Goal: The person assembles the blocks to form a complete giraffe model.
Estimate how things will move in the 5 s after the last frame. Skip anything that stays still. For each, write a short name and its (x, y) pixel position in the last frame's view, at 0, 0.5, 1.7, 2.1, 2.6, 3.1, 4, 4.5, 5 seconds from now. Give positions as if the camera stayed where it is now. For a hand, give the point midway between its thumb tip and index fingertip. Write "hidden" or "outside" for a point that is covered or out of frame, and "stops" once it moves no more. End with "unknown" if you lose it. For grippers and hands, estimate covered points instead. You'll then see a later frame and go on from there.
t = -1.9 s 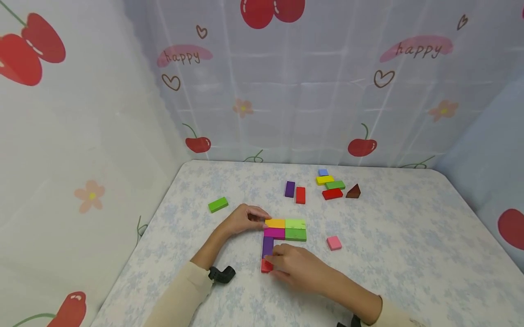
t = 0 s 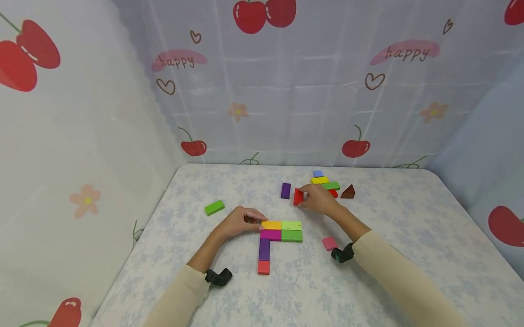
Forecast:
red rectangular block: (298, 197) (302, 209) (307, 255) (307, 257) (304, 257) (301, 253) stops
right hand: (300, 198) (305, 212) (311, 259) (311, 262) (311, 262) (306, 259) (305, 258) (321, 248) (333, 247)

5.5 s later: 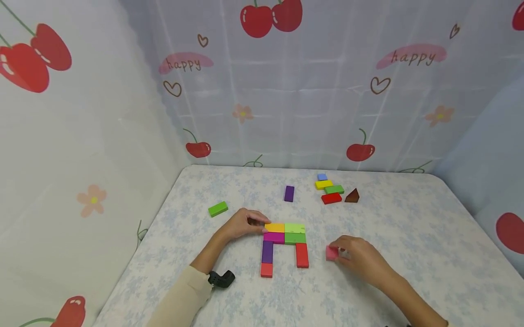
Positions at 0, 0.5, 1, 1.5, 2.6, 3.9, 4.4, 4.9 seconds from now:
pink square block: (332, 253) (318, 271) (310, 278) (310, 279) (304, 274) stops
right hand: (335, 256) (323, 275) (313, 283) (319, 283) (313, 287) (310, 283) (325, 237) (336, 203)

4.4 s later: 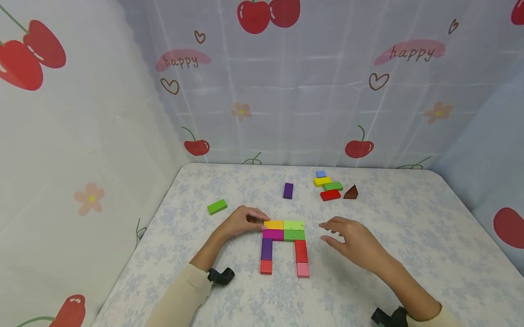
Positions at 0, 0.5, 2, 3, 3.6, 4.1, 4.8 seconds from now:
darker red rectangular block: (331, 195) (331, 195) (328, 199) (318, 219) (315, 223) (311, 224) (311, 224)
right hand: (324, 234) (335, 200) (330, 201) (320, 222) (316, 226) stops

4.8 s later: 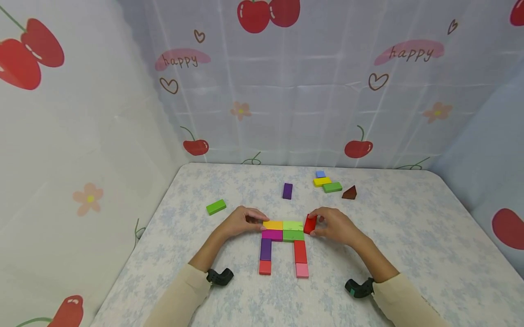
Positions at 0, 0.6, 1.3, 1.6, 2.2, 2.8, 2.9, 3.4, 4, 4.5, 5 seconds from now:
purple rectangular block: (287, 191) (287, 191) (287, 191) (287, 191) (288, 191) (289, 191) (290, 190) (301, 194) (315, 204) (318, 207) (319, 207)
right hand: (312, 227) (312, 228) (310, 208) (301, 198) (291, 191) (289, 192) (291, 191) (302, 196) (318, 206) (321, 209) (326, 202)

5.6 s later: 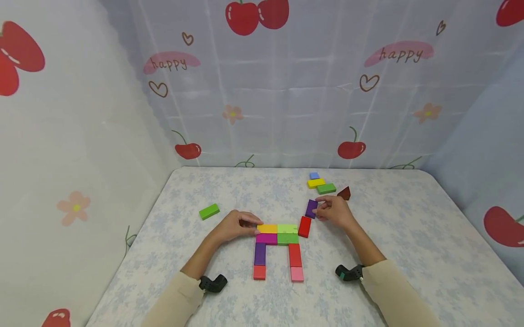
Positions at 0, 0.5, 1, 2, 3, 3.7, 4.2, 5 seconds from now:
green rectangular block: (326, 189) (326, 189) (326, 189) (326, 189) (325, 187) (314, 192) (312, 194) (310, 194)
brown triangular block: (345, 193) (345, 193) (345, 193) (345, 193) (356, 189) stops
right hand: (317, 205) (314, 206) (313, 207) (321, 198) (330, 188) (319, 192) (317, 194) (315, 195)

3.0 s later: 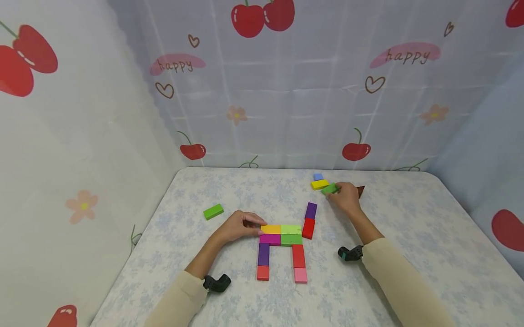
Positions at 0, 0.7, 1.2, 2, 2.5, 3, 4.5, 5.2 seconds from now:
green rectangular block: (329, 189) (318, 193) (316, 195) stops
right hand: (334, 190) (323, 194) (321, 196) (319, 196) (324, 187) (321, 181) (324, 182) (326, 179)

